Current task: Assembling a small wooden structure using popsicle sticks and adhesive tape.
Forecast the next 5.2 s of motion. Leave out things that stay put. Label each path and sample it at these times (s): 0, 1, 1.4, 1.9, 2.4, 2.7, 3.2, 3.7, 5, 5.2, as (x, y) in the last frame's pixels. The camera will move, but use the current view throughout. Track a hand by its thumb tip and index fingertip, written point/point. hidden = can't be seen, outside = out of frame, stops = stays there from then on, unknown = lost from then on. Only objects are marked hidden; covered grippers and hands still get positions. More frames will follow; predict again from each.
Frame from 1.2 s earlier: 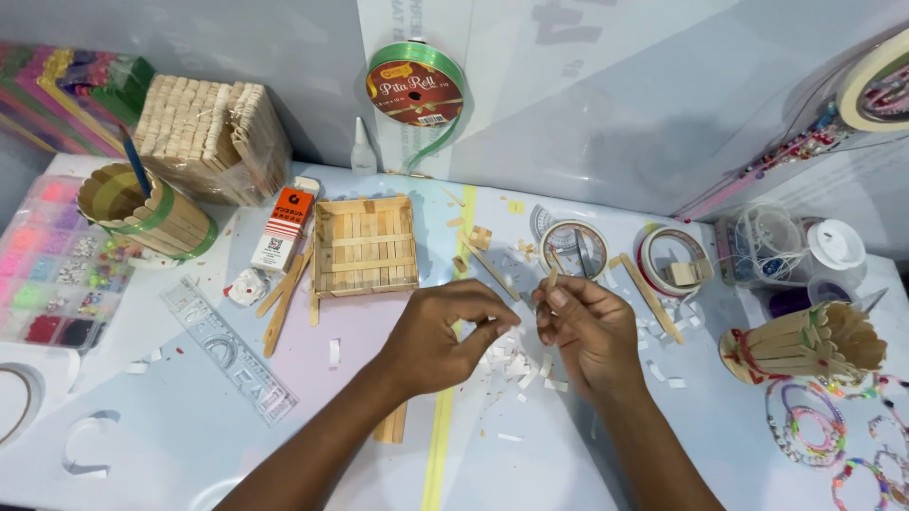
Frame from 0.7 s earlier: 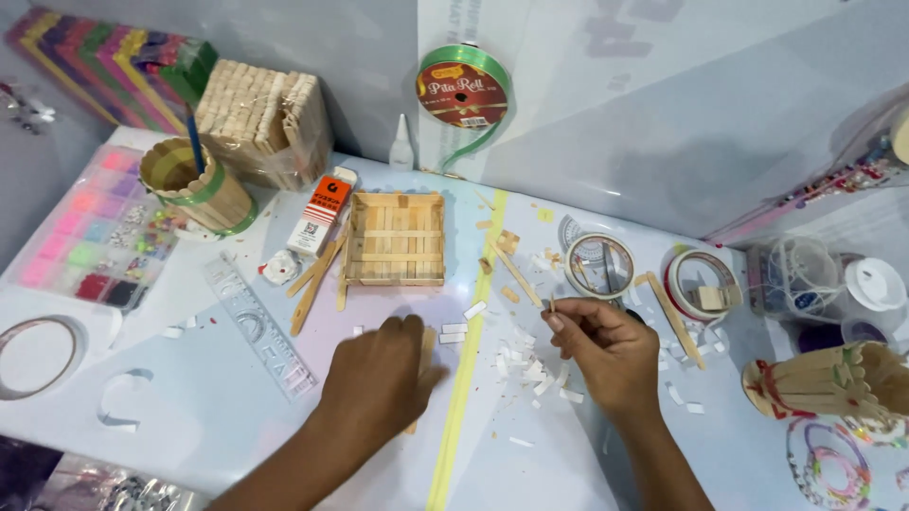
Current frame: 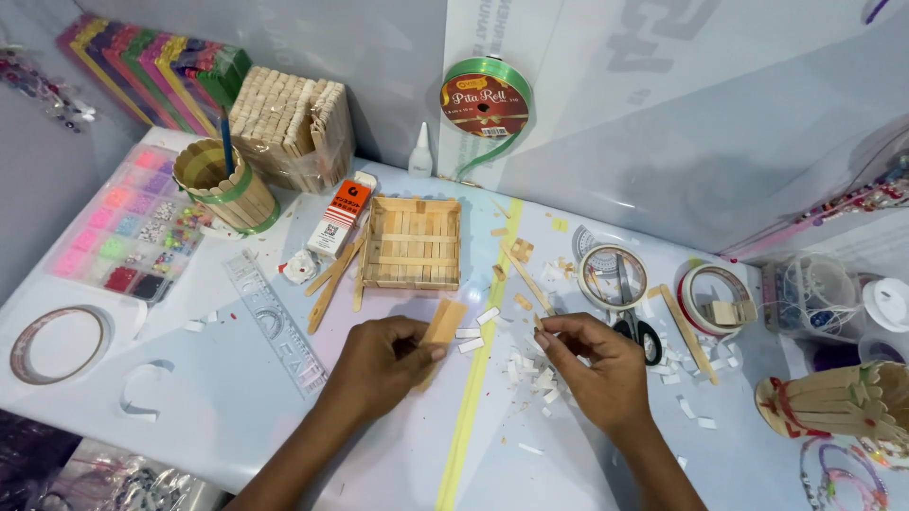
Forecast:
flat panel of joined popsicle sticks: (438, 338) (517, 314) stops
short cut popsicle stick piece: (538, 324) (517, 322) stops
left hand: (445, 348)/(440, 350) (504, 331)/(503, 302) (498, 337)/(503, 308) (500, 337)/(507, 312) (499, 336)/(506, 311) (498, 336)/(505, 313) (500, 334)/(507, 312) (502, 330)/(508, 312) (501, 328)/(500, 311) (502, 326)/(501, 309)
right hand: (542, 341)/(542, 325) (532, 332)/(533, 321) (525, 333)/(526, 323) (524, 332)/(524, 322) (523, 333)/(523, 321) (523, 333)/(524, 321) (524, 333)/(524, 323) (524, 331)/(523, 321) (530, 325)/(522, 316) (530, 325)/(522, 316)

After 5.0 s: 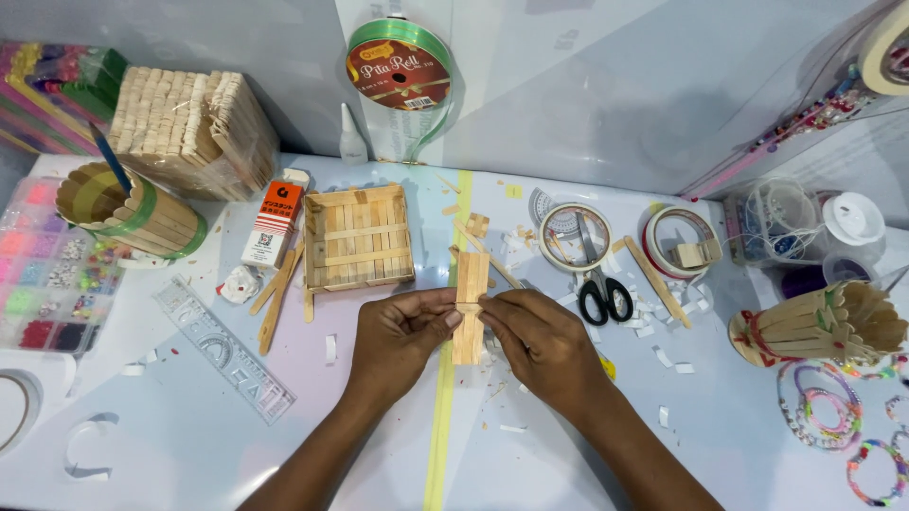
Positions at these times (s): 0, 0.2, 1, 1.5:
right hand: (485, 312)/(475, 304) (485, 312)/(475, 304) (495, 312)/(479, 304) (506, 317)/(495, 296)

